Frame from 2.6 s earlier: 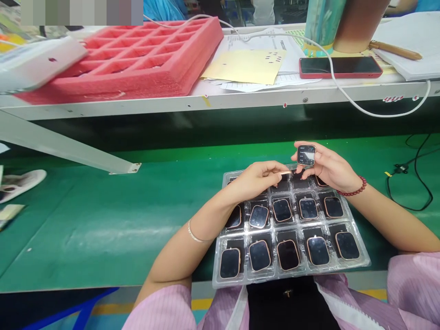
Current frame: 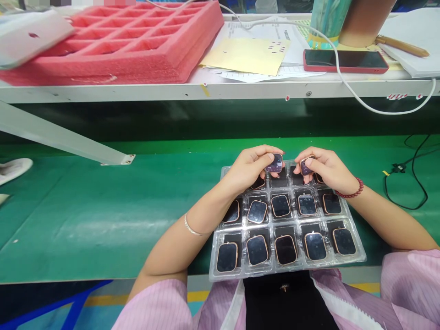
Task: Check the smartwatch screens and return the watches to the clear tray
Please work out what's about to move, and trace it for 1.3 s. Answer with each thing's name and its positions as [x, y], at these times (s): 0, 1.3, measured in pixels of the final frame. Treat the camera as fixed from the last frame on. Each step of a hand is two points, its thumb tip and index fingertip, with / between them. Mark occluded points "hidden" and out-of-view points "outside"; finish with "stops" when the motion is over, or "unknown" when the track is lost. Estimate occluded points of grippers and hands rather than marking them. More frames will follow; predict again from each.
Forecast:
left hand: [281, 156]/[285, 154] [282, 167]/[285, 157]

